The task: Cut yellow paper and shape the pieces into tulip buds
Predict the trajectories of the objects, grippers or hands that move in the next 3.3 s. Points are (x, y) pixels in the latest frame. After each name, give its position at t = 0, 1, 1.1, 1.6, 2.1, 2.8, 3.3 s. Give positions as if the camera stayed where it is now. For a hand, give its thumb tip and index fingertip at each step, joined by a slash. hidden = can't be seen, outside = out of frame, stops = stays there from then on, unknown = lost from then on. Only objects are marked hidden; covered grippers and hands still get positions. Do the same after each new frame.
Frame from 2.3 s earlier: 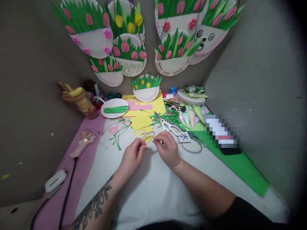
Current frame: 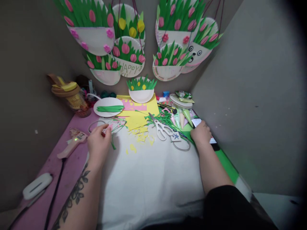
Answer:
left hand: (109, 127)/(109, 125) (113, 128)/(113, 125) (114, 128)/(114, 125) (115, 129)/(114, 125) (116, 129)/(115, 126) stops
right hand: (196, 129)/(201, 124) (216, 134)/(213, 128) (201, 140)/(198, 136) (195, 140)/(193, 138) stops

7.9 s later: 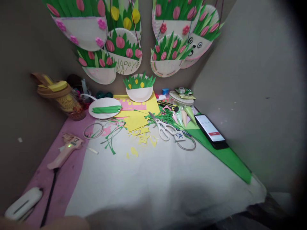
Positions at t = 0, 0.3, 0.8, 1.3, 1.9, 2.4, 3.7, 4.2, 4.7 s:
small strip of white tape: hidden hidden hidden (137, 146) (144, 150) (142, 149) stops

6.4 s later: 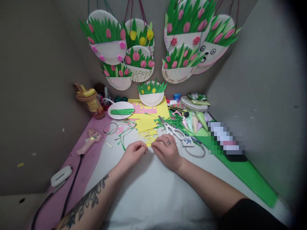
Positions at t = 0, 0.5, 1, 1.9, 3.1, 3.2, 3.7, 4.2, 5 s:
left hand: (147, 148)/(147, 152) (145, 144)/(145, 144) (144, 143)/(143, 146) (138, 147)/(138, 151) (137, 149)/(139, 152) (137, 149)/(138, 152) (137, 149)/(138, 152) (137, 148)/(138, 151) (137, 150)/(140, 149)
right hand: (154, 146)/(152, 146) (150, 147)/(151, 149) (150, 146)/(151, 148) (151, 154)/(141, 152) (148, 153)/(146, 154) (148, 152)/(147, 154) (151, 157)/(140, 154) stops

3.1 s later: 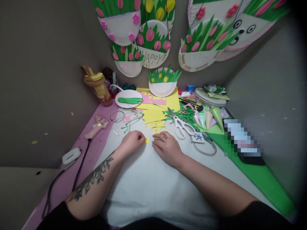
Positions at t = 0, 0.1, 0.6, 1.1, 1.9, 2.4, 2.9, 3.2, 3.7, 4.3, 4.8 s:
left hand: (143, 139)/(144, 142) (143, 139)/(144, 142) (143, 139)/(144, 142) (143, 138)/(143, 141) (143, 140)/(146, 139) (145, 138)/(146, 137) (145, 138)/(145, 137) (144, 138)/(145, 137) (144, 138)/(144, 137) stops
right hand: (154, 144)/(152, 145) (154, 143)/(152, 145) (156, 148)/(146, 144) (155, 149)/(146, 145) (154, 149)/(146, 146) (155, 149)/(146, 145) (156, 149)/(148, 147) (156, 149)/(147, 146) (155, 149)/(146, 144) stops

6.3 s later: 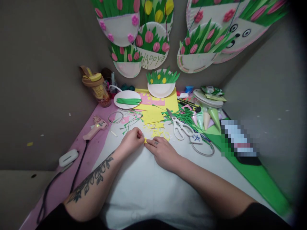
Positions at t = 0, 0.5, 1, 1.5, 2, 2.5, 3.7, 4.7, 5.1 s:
thin roll of double-sided tape: (116, 118) (116, 118) (116, 118) (116, 118) (116, 118) (116, 118) (118, 115) (158, 137) (158, 135)
yellow paper tulip bud: (145, 141) (145, 141) (145, 141) (145, 141) (143, 142) (142, 150) (154, 135) (154, 135) hidden
left hand: (142, 138)/(142, 136) (142, 138)/(141, 136) (140, 139)/(139, 136) (142, 137)/(140, 135) (142, 136)/(140, 133) (141, 135)/(141, 134) (114, 118)/(115, 119) (155, 138)/(154, 140) (154, 138)/(154, 140)
right hand: (154, 150)/(144, 145) (154, 150)/(144, 145) (154, 150)/(144, 145) (153, 150)/(144, 145) (151, 150)/(143, 147) (147, 159)/(139, 151) (154, 146)/(153, 151) (163, 136)/(158, 137) (162, 136)/(159, 136)

